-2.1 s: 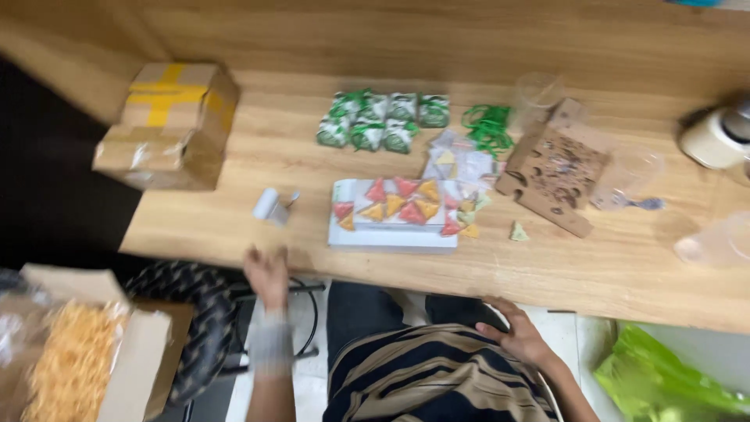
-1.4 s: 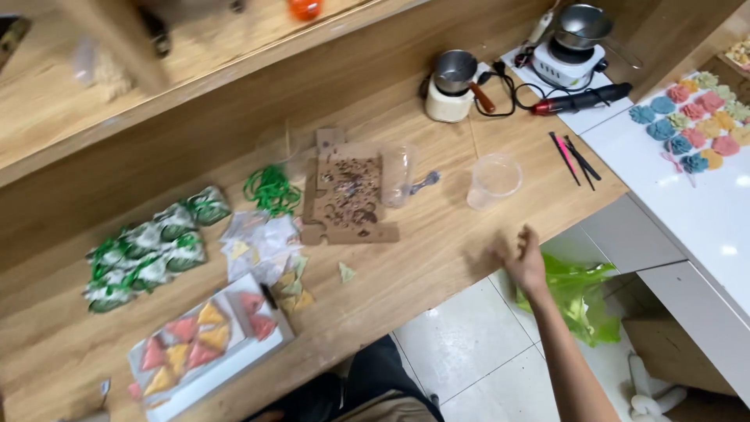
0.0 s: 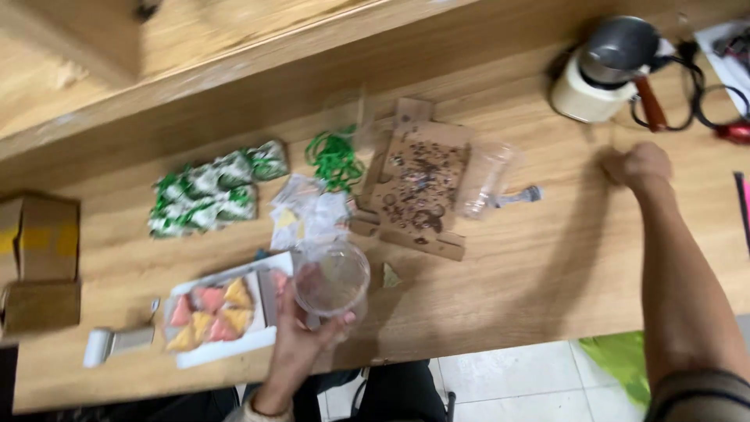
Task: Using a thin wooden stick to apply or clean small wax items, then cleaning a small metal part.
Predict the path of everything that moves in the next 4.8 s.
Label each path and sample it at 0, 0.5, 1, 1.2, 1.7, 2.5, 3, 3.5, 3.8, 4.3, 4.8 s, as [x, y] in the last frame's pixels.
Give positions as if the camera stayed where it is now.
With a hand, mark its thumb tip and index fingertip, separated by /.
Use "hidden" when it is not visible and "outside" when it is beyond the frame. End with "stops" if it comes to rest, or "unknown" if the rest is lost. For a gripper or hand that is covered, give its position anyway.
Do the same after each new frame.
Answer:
clear plastic cup: [329, 281] [337, 281] [329, 290] [326, 291] [311, 298] [253, 333] stops
thin wooden stick: [612, 136] [593, 144] [592, 141] [584, 145] [499, 240] [360, 352] [352, 366] [322, 361] [330, 369] [348, 369] outside
pink triangular wax piece: [210, 298] [210, 298] [210, 298] [210, 298] [210, 298] [210, 298] [210, 298] [210, 298] [209, 279] [123, 305] [192, 386]
left hand: [353, 317]/[316, 268] [351, 310]/[305, 261] [345, 309]/[304, 271] [345, 310]/[301, 272] [339, 325]/[283, 276] [152, 337]/[133, 324] [160, 287]/[162, 272] [174, 303]/[158, 282] [216, 276]/[209, 262] [148, 289]/[131, 275] [222, 391]/[212, 333]
right hand: [609, 157]/[627, 163] [596, 159]/[611, 164] [590, 161]/[616, 162] [577, 164]/[596, 173] [508, 232]/[505, 225] [374, 306]/[367, 296] [369, 313]/[362, 300] [342, 315]/[336, 306] [348, 318]/[344, 307] [359, 314]/[354, 302] [327, 356]/[330, 338]

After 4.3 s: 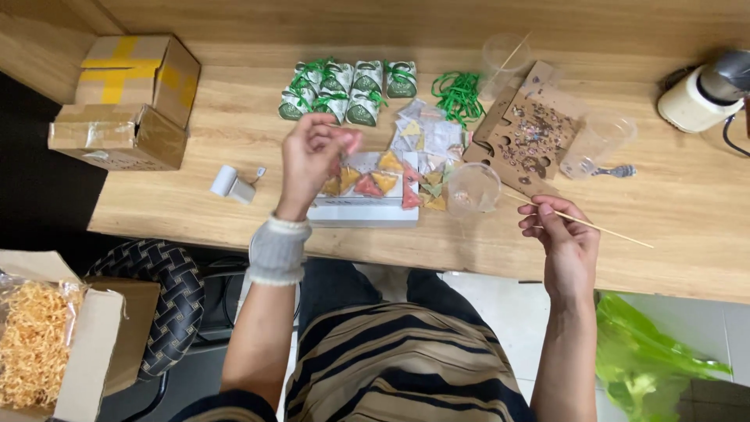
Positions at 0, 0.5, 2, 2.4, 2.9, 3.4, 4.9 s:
thin wooden stick: [577, 219] [605, 236] [555, 230] [554, 232] [561, 231] [545, 250] [572, 224]
pink triangular wax piece: [349, 142] [430, 207] [463, 194] stops
left hand: [353, 143]/[341, 127] [445, 220]/[441, 178] [474, 219]/[474, 165] [470, 217]/[467, 162] [474, 219]/[469, 164] [478, 222]/[472, 166] [473, 216]/[467, 162]
right hand: [543, 206]/[533, 200] [545, 214]/[550, 201] [489, 186]/[492, 184] [484, 189]/[488, 188] [488, 192]/[494, 190] [485, 192]/[487, 183] [485, 194]/[485, 187]

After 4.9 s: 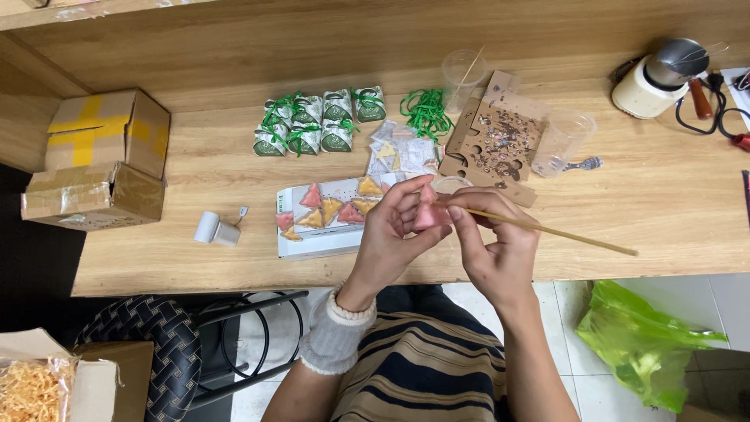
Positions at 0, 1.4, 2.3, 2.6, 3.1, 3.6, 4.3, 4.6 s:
thin wooden stick: [536, 229] [511, 247] [515, 236] [513, 238] [521, 229] [521, 222] stops
right hand: [451, 209]/[450, 202] [432, 218]/[431, 212] [434, 218]/[434, 212] [431, 222]/[431, 214] [433, 224]/[433, 213] stops

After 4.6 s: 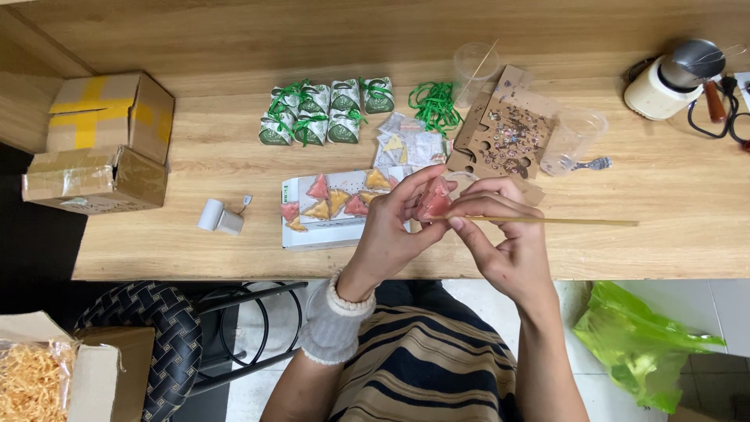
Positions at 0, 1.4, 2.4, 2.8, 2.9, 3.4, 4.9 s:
thin wooden stick: [536, 220] [543, 222] [538, 236] [526, 230] [536, 233] [530, 231] [518, 239]
pink triangular wax piece: [434, 202] [425, 203] [426, 205] [424, 205] [423, 206] [427, 207] [470, 195]
left hand: [445, 224]/[442, 166] [451, 218]/[427, 168] [456, 223]/[423, 176] [452, 222]/[420, 176] [453, 223]/[420, 178] [456, 224]/[425, 181] [482, 217]/[487, 181]
right hand: [448, 224]/[449, 213] [460, 213]/[465, 209] [460, 212]/[462, 210] [458, 215]/[461, 212] [458, 214]/[461, 211] [459, 211]/[460, 208] [570, 209]/[577, 209]

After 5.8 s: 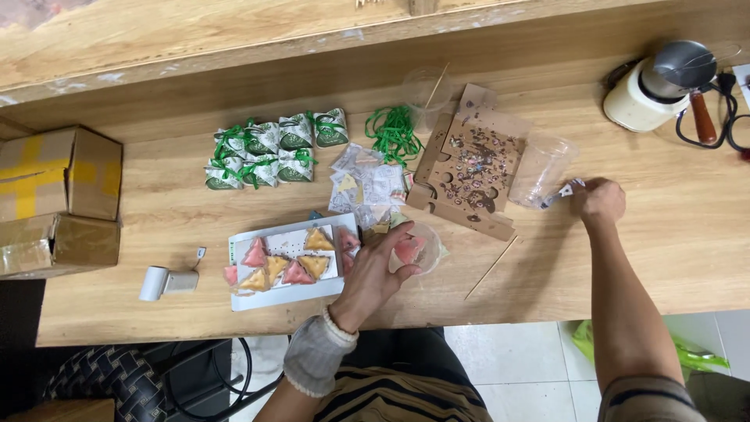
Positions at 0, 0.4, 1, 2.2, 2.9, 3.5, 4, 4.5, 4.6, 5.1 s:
pink triangular wax piece: [408, 249] [400, 252] [399, 258] [390, 248] [385, 248] [390, 263] [371, 279] [365, 269] [364, 269] [281, 269]
small metal spoon with striped handle: [564, 191] [525, 230] [447, 241] [505, 248] stops
clear plastic cup: [543, 171] [543, 171] [543, 171] [603, 220] [596, 193] [586, 190] stops
left hand: [419, 273]/[409, 223] [411, 266]/[401, 218] [414, 271]/[404, 224] [393, 252]/[384, 227] [364, 238]/[385, 224] [380, 259]/[391, 234] [380, 267]/[388, 247] [373, 267]/[373, 245] [371, 266]/[370, 245] [282, 256]/[289, 237]
right hand: [574, 186]/[587, 188] [546, 226]/[547, 226] [467, 237]/[463, 242] [574, 223]/[608, 249] [556, 215]/[619, 200] [431, 263]/[426, 245] [394, 267]/[392, 256] [393, 267]/[393, 245] stops

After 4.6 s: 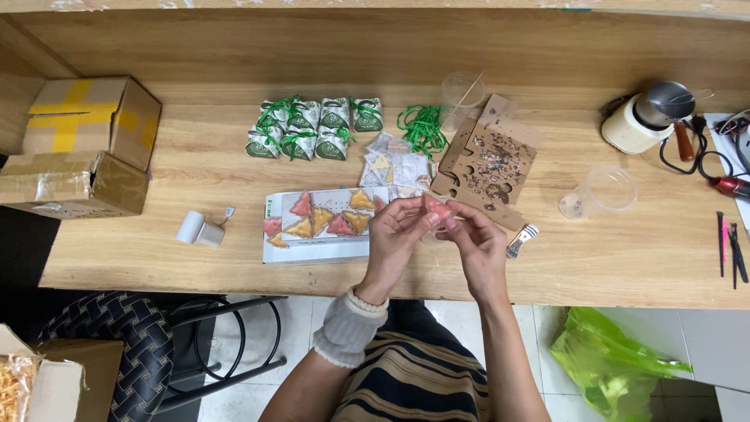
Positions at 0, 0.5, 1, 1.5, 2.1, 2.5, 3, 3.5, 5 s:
pink triangular wax piece: [436, 210] [366, 203] [339, 196] stops
left hand: [432, 216]/[431, 201] [352, 203]/[356, 190] [340, 192]/[346, 187] [282, 193]/[282, 203] [268, 248]/[270, 241] [267, 243]/[269, 238] [267, 238]/[271, 232] [315, 245]/[309, 228] [323, 240]/[284, 207]
right hand: [449, 221]/[448, 204] [449, 221]/[447, 205] [451, 221]/[444, 212] [433, 236]/[427, 224] [397, 260]/[382, 240] [383, 238]/[382, 204] [380, 244]/[383, 213] [405, 235]/[395, 214] [503, 267]/[509, 275]

